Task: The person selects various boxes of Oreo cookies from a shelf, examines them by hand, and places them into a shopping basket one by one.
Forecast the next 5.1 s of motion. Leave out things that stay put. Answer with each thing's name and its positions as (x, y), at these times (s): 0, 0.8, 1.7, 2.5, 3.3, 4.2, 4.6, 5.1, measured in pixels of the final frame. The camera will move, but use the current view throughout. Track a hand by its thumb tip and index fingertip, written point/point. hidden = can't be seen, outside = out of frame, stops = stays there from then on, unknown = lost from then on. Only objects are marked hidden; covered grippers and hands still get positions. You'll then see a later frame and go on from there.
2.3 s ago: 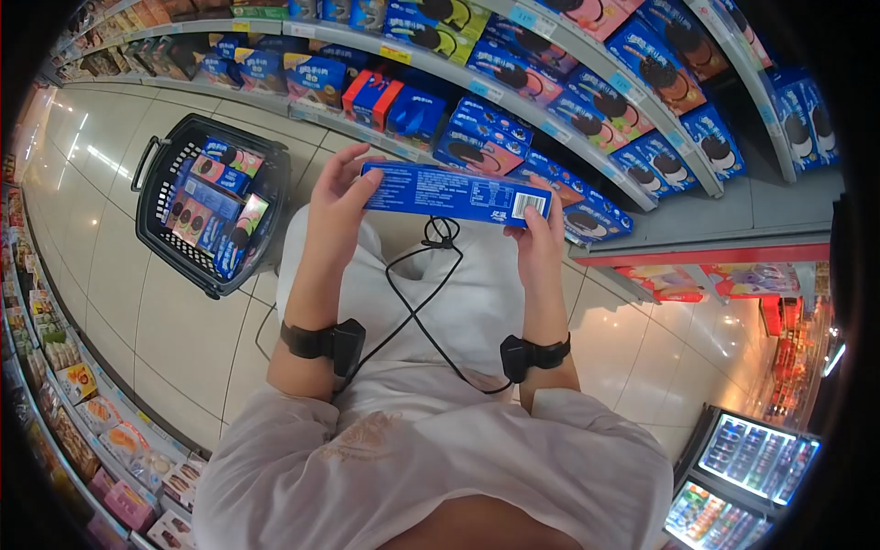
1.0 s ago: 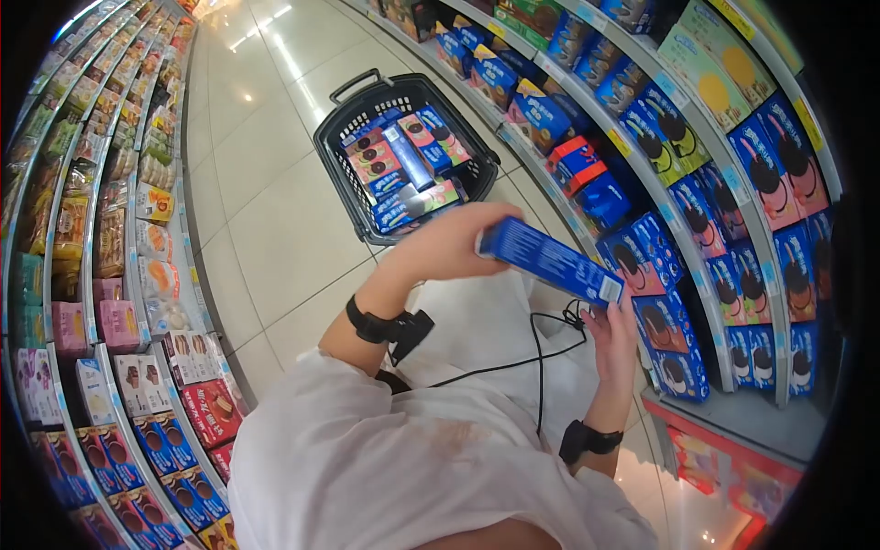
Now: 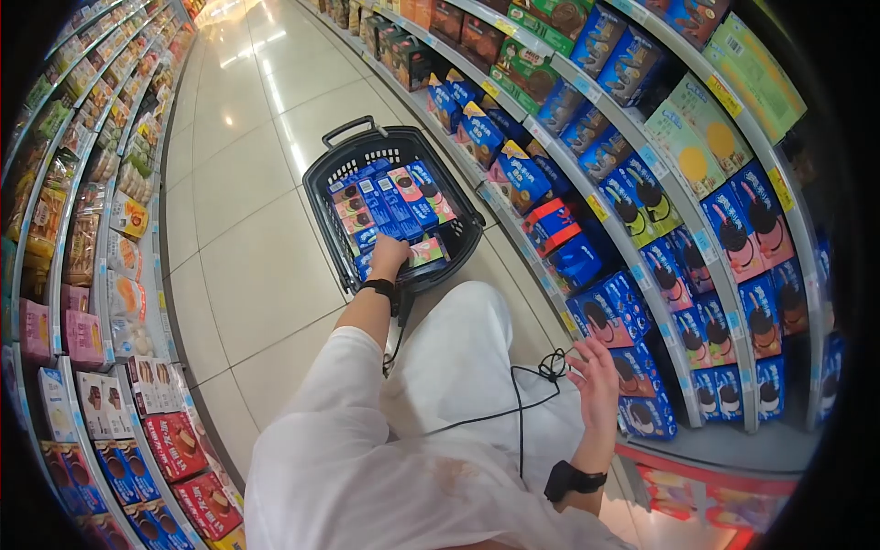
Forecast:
left hand: (404, 245)/(382, 235) (507, 310)/(511, 291) (516, 328)/(510, 317) (518, 314)/(513, 313) (651, 439)/(668, 439) (656, 544)/(664, 533) (595, 363)/(591, 373) (537, 311)/(541, 315)
right hand: (594, 357)/(590, 339) (574, 351)/(573, 332) (620, 381)/(614, 381) (622, 378)/(616, 377) (622, 383)/(616, 379) (622, 383)/(615, 378) (624, 390)/(620, 384) (623, 379)/(615, 375)

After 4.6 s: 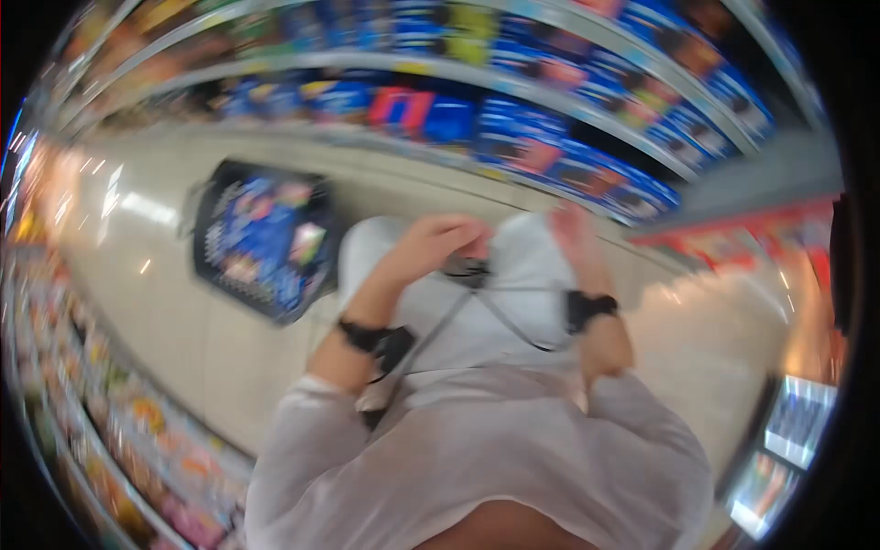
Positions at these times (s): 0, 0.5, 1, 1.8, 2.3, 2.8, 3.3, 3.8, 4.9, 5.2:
blue Oreo box: (252, 245) (252, 245) (252, 245) (252, 245) (261, 259) (259, 257) (261, 264) (266, 286) (255, 331) (264, 339)
black shopping basket: (264, 239) (264, 239) (264, 239) (251, 246) (263, 253) (264, 250) (268, 256) (264, 277) (259, 316) (269, 320)
left hand: (478, 231)/(489, 239) (412, 213)/(420, 213) (398, 207)/(407, 203) (330, 286)/(316, 288) (341, 292)/(317, 287) (347, 295)/(323, 291) (334, 311)/(323, 306) (317, 357)/(312, 349) (308, 416)/(306, 413) (327, 419)/(305, 406)
right hand: (575, 205)/(567, 202) (564, 196)/(554, 197) (564, 196)/(554, 199) (566, 188)/(558, 188) (465, 189)/(459, 194) (443, 187)/(435, 192) (417, 197)/(409, 206) (327, 266)/(331, 273) (308, 333)/(310, 331) (343, 367)/(344, 345)

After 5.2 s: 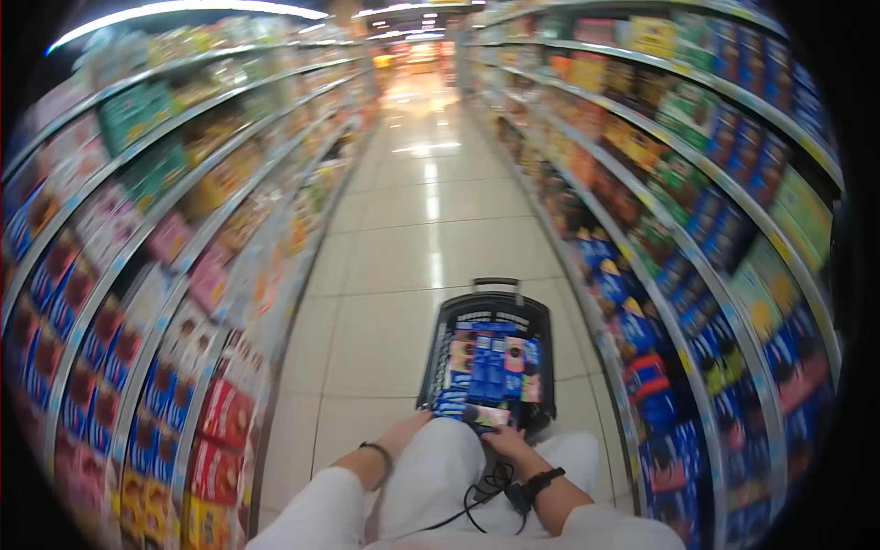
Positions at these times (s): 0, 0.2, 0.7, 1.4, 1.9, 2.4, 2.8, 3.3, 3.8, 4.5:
blue Oreo box: (480, 366) (482, 367) (491, 368) (508, 377) (514, 375) (509, 370) (514, 372) (527, 382) (531, 387) (536, 395)
black shopping basket: (491, 364) (494, 367) (498, 367) (507, 370) (514, 367) (515, 359) (513, 361) (526, 369) (536, 367) (521, 360)
left hand: (429, 436)/(431, 414) (429, 438)/(431, 417) (429, 435)/(433, 416) (448, 437)/(449, 423) (487, 439)/(484, 430) (510, 431)/(509, 421) (498, 429)/(495, 420) (517, 436)/(513, 425) (544, 445)/(540, 436) (709, 512)/(715, 509)
right hand: (483, 436)/(493, 430) (481, 451)/(491, 437) (489, 461)/(497, 432) (516, 450)/(523, 433) (581, 467)/(589, 460) (609, 499)/(608, 499) (609, 474)/(605, 472) (633, 505)/(630, 503) (640, 537)/(635, 533) unknown

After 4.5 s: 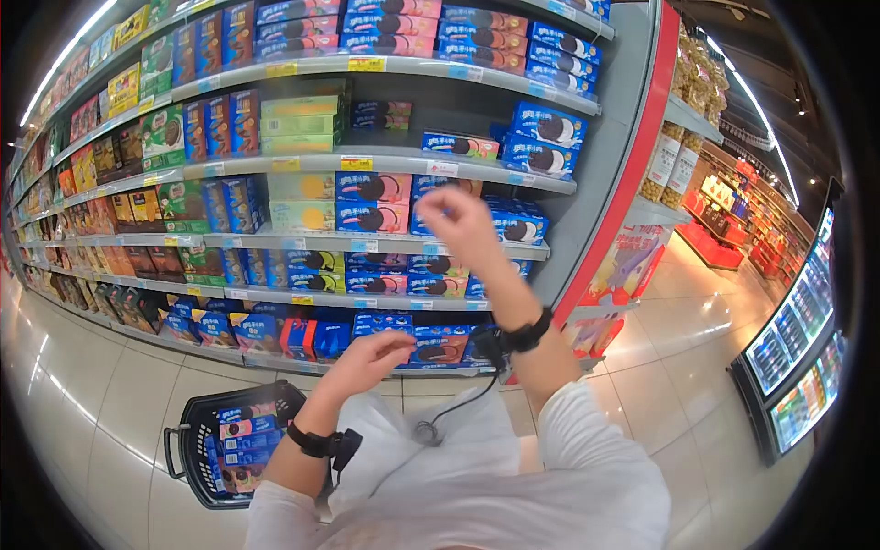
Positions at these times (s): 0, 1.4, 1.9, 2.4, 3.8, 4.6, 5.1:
blue and brown Oreo box: (484, 19) (482, 18) (485, 18) (484, 18) (335, 340) (233, 453) (248, 468)
left hand: (407, 356)/(411, 346) (399, 310)/(401, 313) (410, 319)/(415, 323) (412, 323)/(416, 326) (363, 355)/(368, 350) (237, 446)/(251, 448) (253, 467)/(264, 466)
right hand: (423, 213)/(422, 207) (486, 33)/(501, 12) (498, 35)/(511, 12) (496, 33)/(509, 13) (389, 362)/(387, 331) (339, 386)/(328, 373) (354, 384)/(344, 372)

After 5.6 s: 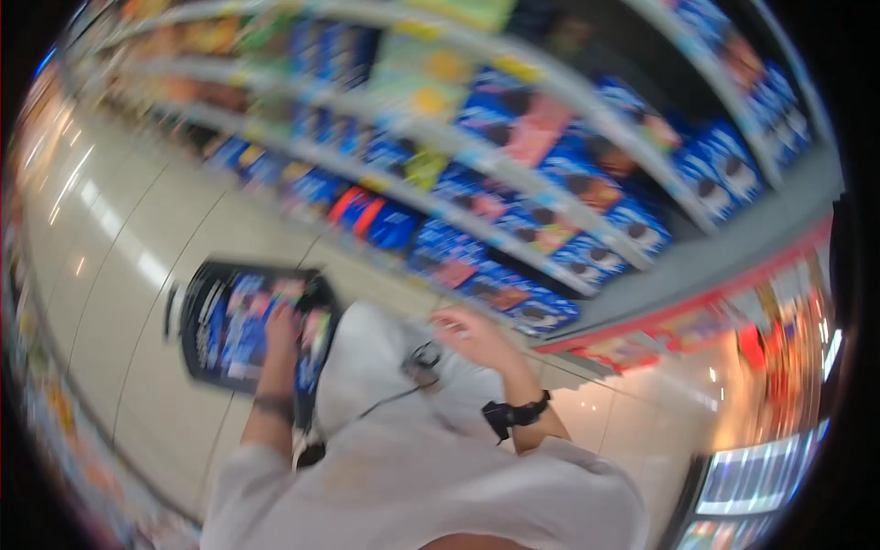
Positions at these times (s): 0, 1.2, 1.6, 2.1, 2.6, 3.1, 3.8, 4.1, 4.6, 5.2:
blue and brown Oreo box: (250, 349) hidden hidden (264, 364) stops
blue and brown Oreo box: hidden (730, 32) (752, 36) (631, 263) (523, 323) (485, 305) (231, 307) (207, 322) (218, 318) (240, 330)
left hand: (289, 307)/(289, 302) (556, 236)/(566, 231) (548, 254)/(558, 246) (530, 297)/(530, 246) (499, 331)/(490, 275) (390, 267)/(398, 252) (242, 329)/(227, 316) (197, 343)/(201, 349) (205, 333)/(210, 334) (337, 247)/(337, 237)
right hand: (439, 337)/(437, 317) (724, 43)/(739, 29) (751, 62)/(769, 53) (586, 306)/(621, 265) (494, 358)/(519, 312) (514, 318)/(536, 282) (439, 340)/(436, 309) (451, 327)/(452, 297) (457, 314)/(458, 288) (677, 196)/(682, 180)

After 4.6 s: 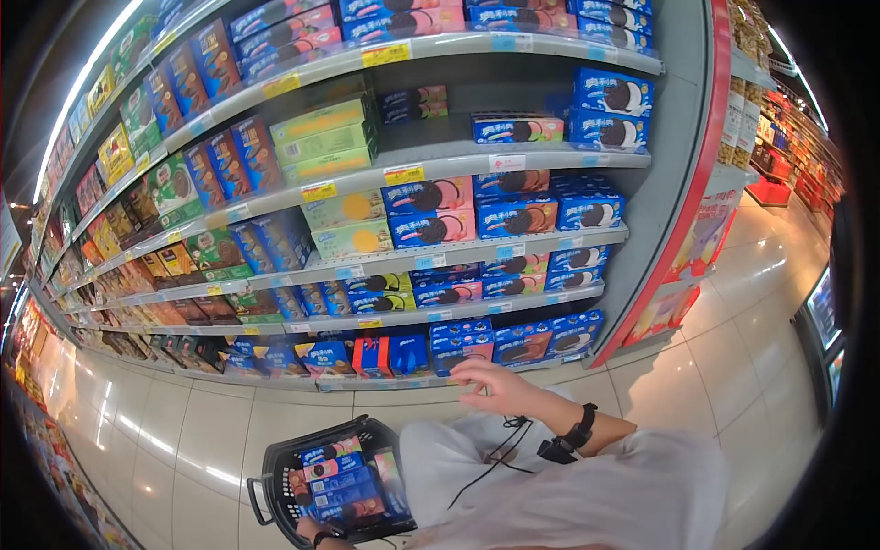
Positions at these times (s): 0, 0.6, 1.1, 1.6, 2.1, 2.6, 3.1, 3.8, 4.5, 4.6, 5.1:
blue and brown Oreo box: hidden outside outside outside outside outside outside (528, 246) (487, 364) (486, 366) (470, 393)
left hand: (295, 509)/(300, 508) (357, 398)/(354, 389) (476, 346)/(479, 331) (487, 356)/(490, 349) (479, 360)/(484, 350) (482, 366)/(487, 356) (488, 378)/(492, 368) (483, 402)/(480, 388) (475, 421)/(466, 390) (469, 422)/(460, 390) (461, 415)/(439, 381)
right hand: (464, 399)/(454, 380) (557, 194)/(552, 178) (525, 3)/outside (496, 0)/outside (495, 7)/outside outside outside (532, 242)/(520, 223) (489, 298)/(484, 275) (495, 297)/(485, 273) (486, 367)/(475, 374)

